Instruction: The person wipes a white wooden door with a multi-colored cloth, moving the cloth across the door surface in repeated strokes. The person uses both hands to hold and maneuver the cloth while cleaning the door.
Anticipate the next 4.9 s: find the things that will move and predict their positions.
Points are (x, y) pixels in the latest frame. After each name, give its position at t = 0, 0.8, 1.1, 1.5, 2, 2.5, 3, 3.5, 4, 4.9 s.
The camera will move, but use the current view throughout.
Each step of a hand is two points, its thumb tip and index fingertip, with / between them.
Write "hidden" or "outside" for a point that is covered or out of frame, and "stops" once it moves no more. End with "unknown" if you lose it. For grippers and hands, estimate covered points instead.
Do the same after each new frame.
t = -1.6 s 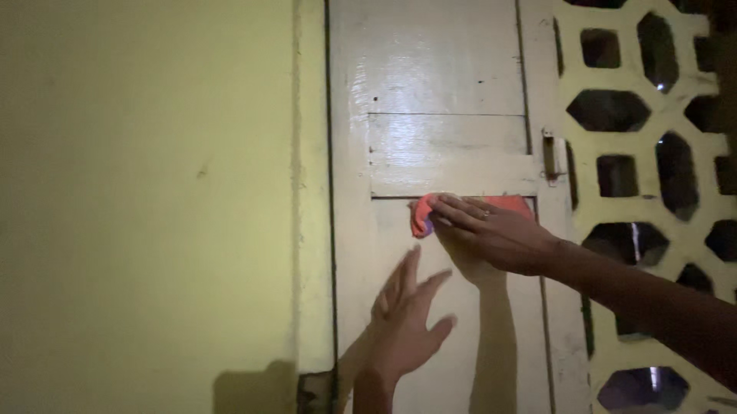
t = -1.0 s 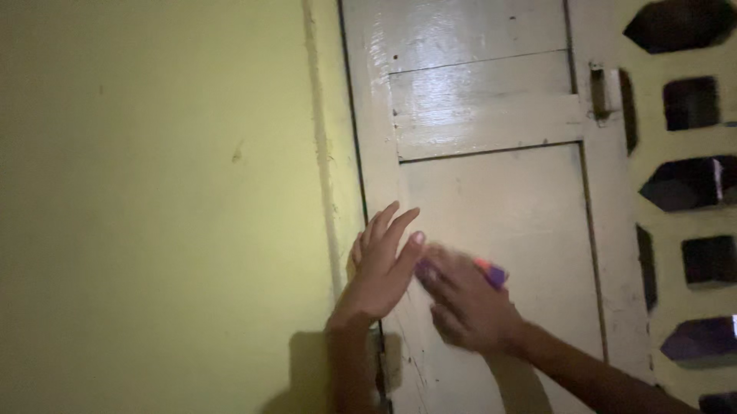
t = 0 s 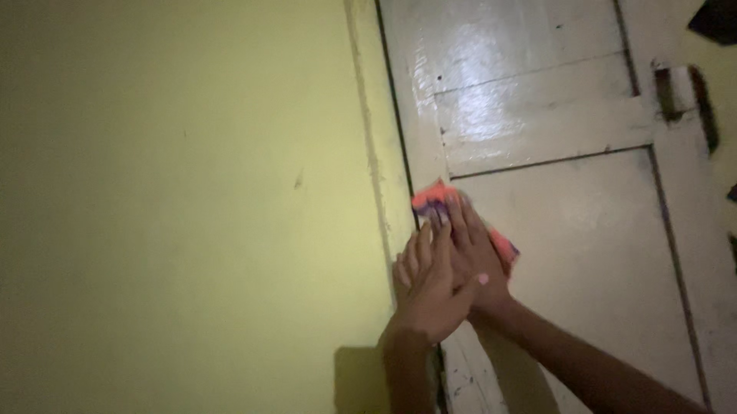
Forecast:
orange, purple and grey cloth: (461, 221) (457, 211) (474, 275) (489, 267) (489, 376) (513, 290) (509, 253) (488, 196) (597, 175) (629, 314)
left hand: (485, 276)/(439, 218) (482, 285)/(423, 240) (475, 284)/(413, 241) (480, 292)/(425, 237) (476, 266)/(434, 225) (455, 274)/(424, 229) (458, 285)/(430, 235) (478, 273)/(430, 240) (480, 273)/(436, 237) (473, 314)/(438, 244)
right hand: (425, 259)/(432, 210) (431, 242)/(431, 197) (442, 318)/(431, 275) (476, 316)/(448, 296) outside/(446, 386) (483, 337)/(469, 294) (503, 313)/(472, 283) (478, 243)/(456, 204) (594, 210)/(572, 180) (620, 303)/(636, 258)

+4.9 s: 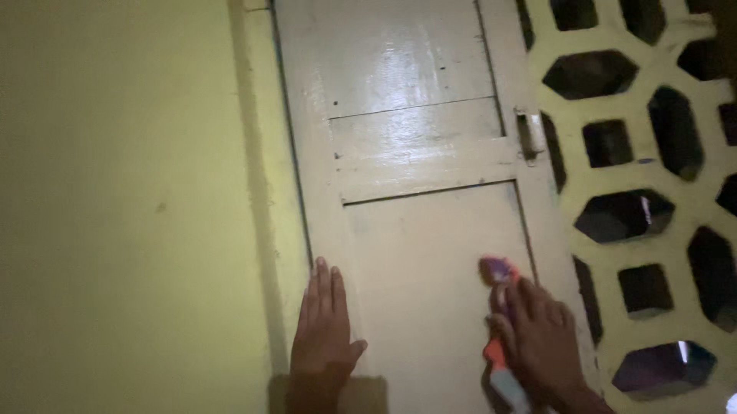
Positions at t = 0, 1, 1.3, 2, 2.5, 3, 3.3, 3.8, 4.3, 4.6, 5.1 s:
orange, purple and grey cloth: (502, 334) (422, 351) (497, 314) (376, 289) (389, 306) (417, 300) (486, 327) (411, 320) (406, 315) (425, 328) (418, 336)
left hand: (363, 344)/(330, 270) (341, 355)/(329, 268) (356, 356)/(333, 270) (394, 354)/(379, 276) (425, 313)/(386, 272) (408, 277)/(363, 263) (488, 315)/(474, 273) (403, 303)/(380, 277) (405, 291)/(392, 257) (425, 295)/(400, 263) (419, 305)/(406, 268)
right hand: (495, 323)/(508, 280) (404, 332)/(401, 291) (500, 294)/(515, 256) (353, 325)/(373, 275) (405, 327)/(392, 279) (520, 290)/(540, 242) (521, 290)/(539, 245) (520, 296)/(539, 251) (516, 298)/(537, 252) (514, 299)/(536, 255) (517, 304)/(535, 257)

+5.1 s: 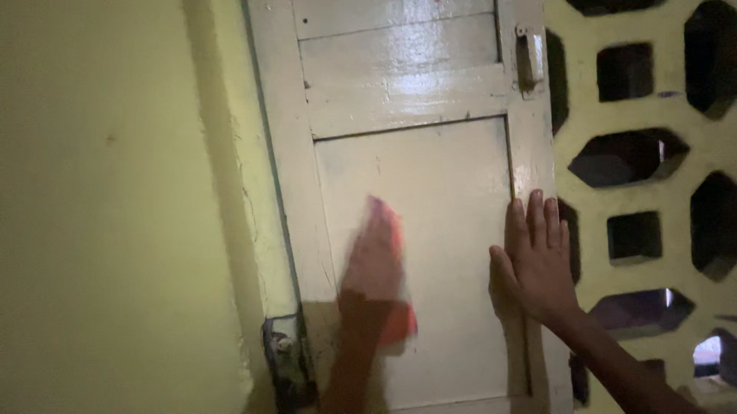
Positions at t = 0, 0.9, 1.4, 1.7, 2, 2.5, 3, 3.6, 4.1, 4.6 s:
orange, purple and grey cloth: (389, 276) (400, 366) (373, 311) (338, 298) (351, 407) (342, 353) (325, 334) (289, 349) (279, 358) (286, 370)
left hand: (393, 247)/(381, 209) (385, 349)/(381, 312) (340, 289)/(340, 245) (341, 305)/(317, 252) (355, 358)/(320, 319) (332, 330)/(312, 303) (338, 331)/(317, 324) (250, 323)/(259, 284) (166, 362)/(179, 307) (202, 354)/(220, 315)
right hand: (495, 249)/(520, 201) (493, 253)/(519, 206) (488, 265)/(509, 216) (475, 278)/(488, 225) (453, 286)/(467, 233) (450, 290)/(464, 240) (338, 341)/(342, 342) (303, 342)/(298, 340) (282, 361)/(273, 325) (284, 372)/(271, 337)

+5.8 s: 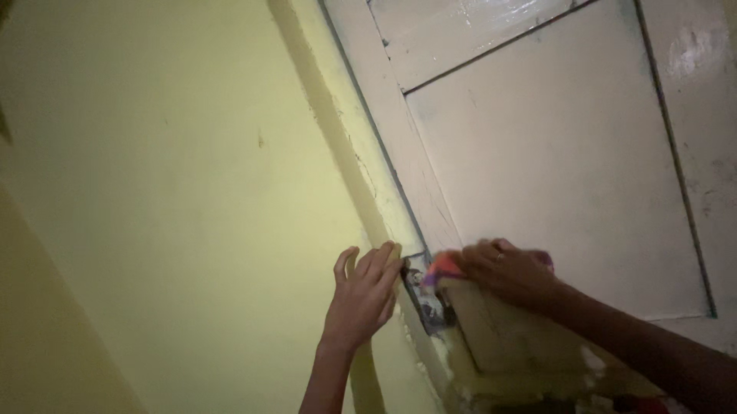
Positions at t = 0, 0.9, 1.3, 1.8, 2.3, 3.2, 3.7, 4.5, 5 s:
orange, purple and grey cloth: (472, 270) (480, 257) (524, 76) (467, 140) (511, 169) (485, 269) (496, 288) (477, 220) (454, 189)
left hand: (391, 291)/(397, 262) (413, 223)/(406, 210) (438, 196)/(423, 181) (459, 226)/(452, 197) (446, 259)/(438, 234) (435, 281)/(425, 263) (455, 283)/(445, 256) (479, 238)/(454, 223) (465, 196)/(438, 191)
right hand: (474, 278)/(452, 249) (473, 232)/(482, 243) (506, 70)/(515, 53) (460, 193)/(448, 147) (537, 192)/(497, 173) (484, 285)/(451, 267) (455, 284)/(417, 249) (502, 276)/(487, 251) (624, 177)/(611, 119)

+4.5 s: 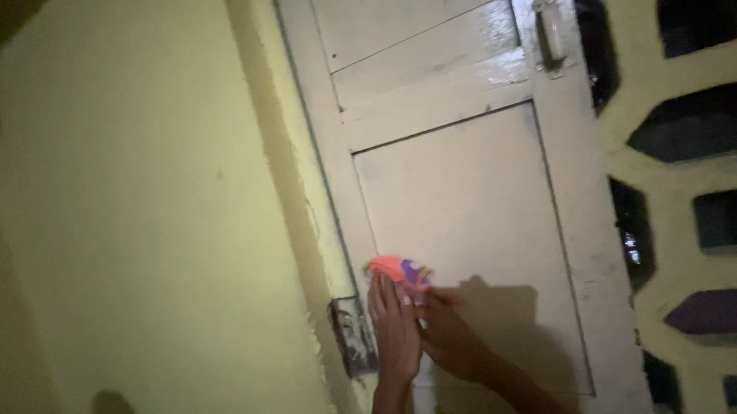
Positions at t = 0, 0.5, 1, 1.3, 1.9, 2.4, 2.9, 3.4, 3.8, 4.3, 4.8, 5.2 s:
orange, purple and grey cloth: (403, 278) (381, 248) (386, 271) (394, 272) (483, 243) (560, 258) (539, 258) (561, 274) (604, 354) (619, 372) (596, 335) (593, 287)
left hand: (401, 295)/(385, 277) (388, 257)/(370, 247) (403, 268)/(368, 257) (413, 277)/(383, 256) (514, 241)/(489, 217) (606, 284)/(588, 236) (580, 280)/(555, 234) (597, 299)/(577, 255) (613, 379)/(641, 346) (622, 381)/(641, 350) (614, 371)/(598, 308) (592, 296)/(544, 264)
right hand: (417, 335)/(406, 309) (522, 262)/(514, 210) (536, 289)/(530, 238) (557, 307)/(536, 247) (604, 267)/(606, 234) (611, 270)/(607, 256) (628, 291)/(612, 262) (631, 289)/(620, 262) (636, 298)/(622, 269) (637, 299)/(634, 278) (642, 273)/(639, 248) (634, 266)/(626, 240)

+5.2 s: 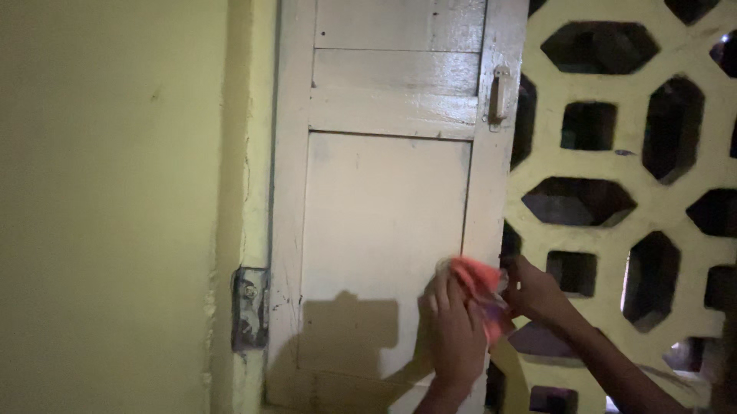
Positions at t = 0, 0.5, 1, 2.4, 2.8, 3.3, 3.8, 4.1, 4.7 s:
orange, purple and grey cloth: (478, 297) (476, 291) (475, 345) (471, 307) (451, 386) (466, 362) (424, 360) (405, 381) (290, 365)
left hand: (476, 304)/(448, 273) (480, 306)/(450, 266) (484, 369)/(449, 313) (478, 322)/(453, 294) (468, 393)/(466, 365) (472, 384)/(493, 356) (422, 371)/(440, 353) (412, 390)/(429, 377) (332, 374)/(340, 359)
right hand: (506, 289)/(505, 270) (501, 307)/(501, 294) (499, 310)/(502, 295) (494, 303)/(501, 295) (496, 304)/(502, 292) (498, 312)/(498, 286) stops

